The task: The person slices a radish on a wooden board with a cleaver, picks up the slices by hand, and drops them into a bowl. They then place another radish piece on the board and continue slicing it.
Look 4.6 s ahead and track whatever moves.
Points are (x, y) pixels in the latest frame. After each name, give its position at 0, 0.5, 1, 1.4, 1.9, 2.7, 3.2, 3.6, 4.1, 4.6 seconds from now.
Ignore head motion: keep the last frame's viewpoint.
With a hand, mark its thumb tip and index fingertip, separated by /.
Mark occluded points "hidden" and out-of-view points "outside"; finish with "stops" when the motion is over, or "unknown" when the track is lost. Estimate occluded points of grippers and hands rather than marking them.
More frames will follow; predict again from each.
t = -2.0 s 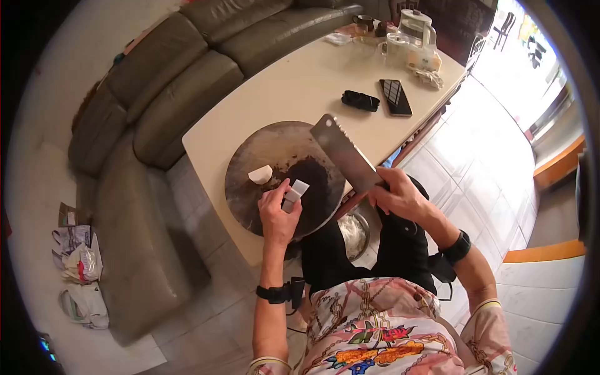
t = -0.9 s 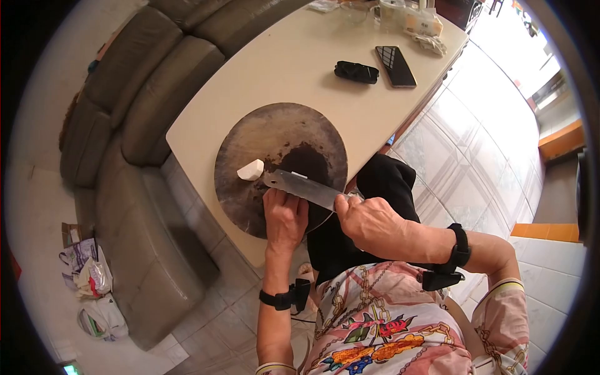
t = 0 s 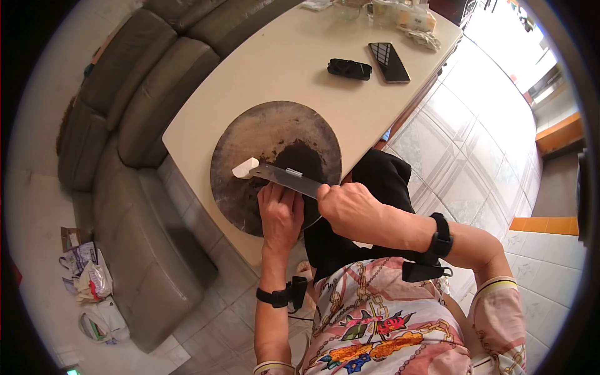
right hand: (337, 209)/(333, 197) (344, 217)/(341, 207) (343, 217)/(342, 208) (331, 210)/(330, 202) (329, 212)/(329, 205) (329, 210)/(329, 204) (328, 209)/(328, 202) (339, 220)/(339, 211) (342, 216)/(342, 208) (329, 207)/(331, 201)

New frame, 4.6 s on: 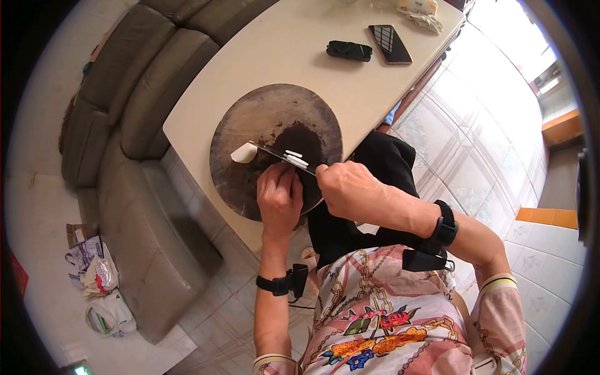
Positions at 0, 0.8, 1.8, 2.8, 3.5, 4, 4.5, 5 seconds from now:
steel cleaver: (286, 159) (292, 159) (290, 163) (300, 162) (305, 162) (308, 163) (300, 171) (294, 173)
small white radish block: (289, 166) (289, 167) (285, 169) (286, 172) (282, 176) (282, 178) (286, 177) (286, 184)
left hand: (294, 178)/(292, 170) (294, 177)/(292, 170) (289, 176)/(283, 166) (290, 176)/(283, 170) (290, 176)/(277, 167) (289, 176)/(278, 169) (293, 175)/(286, 169) (292, 177)/(289, 166)
right hand: (328, 189)/(330, 183) (332, 189)/(337, 183) (332, 193)/(332, 186) (346, 187)/(350, 185) (349, 193)/(356, 190) (349, 188)/(353, 186) (354, 202)/(354, 195) (345, 202)/(344, 193)

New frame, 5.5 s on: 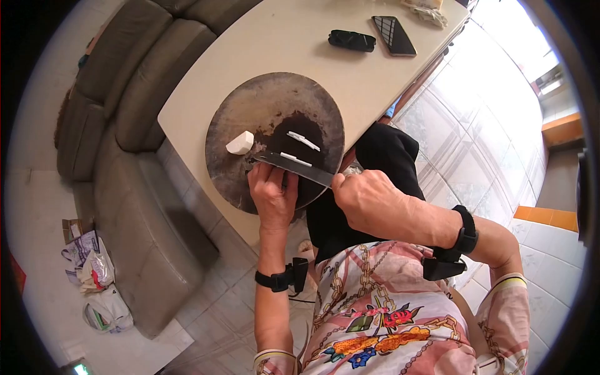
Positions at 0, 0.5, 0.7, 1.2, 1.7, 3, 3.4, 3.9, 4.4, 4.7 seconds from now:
steel cleaver: (297, 168) (276, 163) (283, 162) (280, 165) (287, 168) (273, 164) (279, 168) (270, 167) (263, 159) (271, 166)
left hand: (290, 170)/(287, 160) (291, 177)/(290, 164) (289, 176)/(288, 165) (288, 176)/(286, 165) (288, 175)/(286, 166) (292, 175)/(289, 165) (291, 176)/(288, 167) stops
right hand: (353, 202)/(351, 191) (323, 192)/(324, 187) (335, 192)/(335, 185) (333, 195)/(333, 187) (340, 198)/(340, 189) (323, 192)/(323, 185) (329, 197)/(331, 190) (322, 193)/(322, 186) (314, 186)/(312, 178) (323, 190)/(322, 181)

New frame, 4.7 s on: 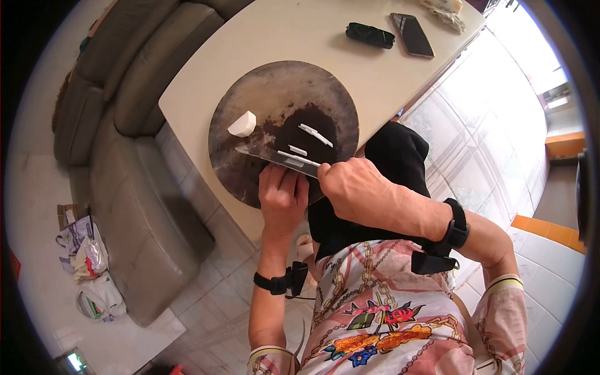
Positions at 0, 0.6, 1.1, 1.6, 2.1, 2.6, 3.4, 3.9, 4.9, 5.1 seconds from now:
steel cleaver: (283, 160) (282, 160) (286, 162) (285, 159) (275, 151) (281, 156) (290, 152) (296, 169) (276, 171) (270, 167)
small white radish block: hidden hidden hidden hidden hidden hidden (292, 177) (290, 182) (287, 190) hidden
right hand: (336, 190)/(336, 180) (337, 187)/(336, 178) (341, 188)/(340, 179) (342, 184)/(341, 176) (328, 177)/(326, 170) (335, 179)/(337, 175) (340, 180)/(346, 177) (345, 196)/(344, 189) (325, 200)/(323, 191) (321, 193)/(320, 185)

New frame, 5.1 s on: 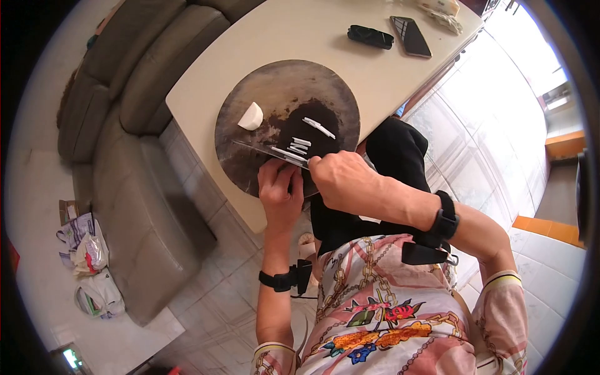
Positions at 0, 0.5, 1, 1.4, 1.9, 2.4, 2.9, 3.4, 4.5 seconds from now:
steel cleaver: (275, 155) (271, 157) (278, 161) (287, 165) (281, 161) (276, 155) (274, 162) (282, 166) (289, 162)
right hand: (323, 181)/(322, 173) (320, 188)/(319, 179) (324, 190)/(323, 180) (334, 195)/(333, 186) (330, 191)/(331, 183) (323, 186)/(324, 177) (322, 188)/(322, 181) (330, 195)/(330, 187) (341, 188)/(340, 181)

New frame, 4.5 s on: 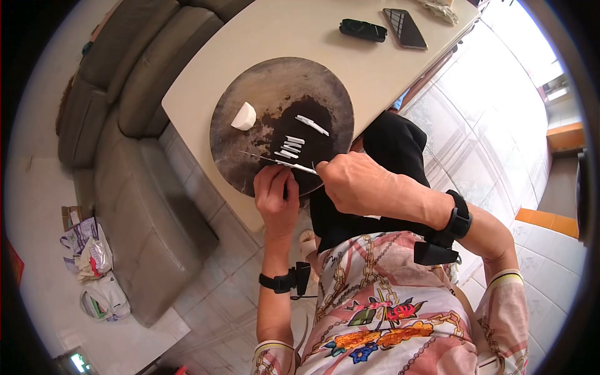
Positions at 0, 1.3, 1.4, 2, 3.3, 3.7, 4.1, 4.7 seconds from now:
left hand: (288, 176)/(286, 170) (298, 165)/(294, 160) (296, 167)/(293, 161) (295, 174)/(292, 166) stops
right hand: (335, 186)/(334, 179) (339, 171)/(338, 164) (341, 176)/(339, 169) (325, 181)/(323, 172) (334, 191)/(333, 181) (330, 189)/(329, 179) (320, 188)/(320, 179) (321, 190)/(320, 182)

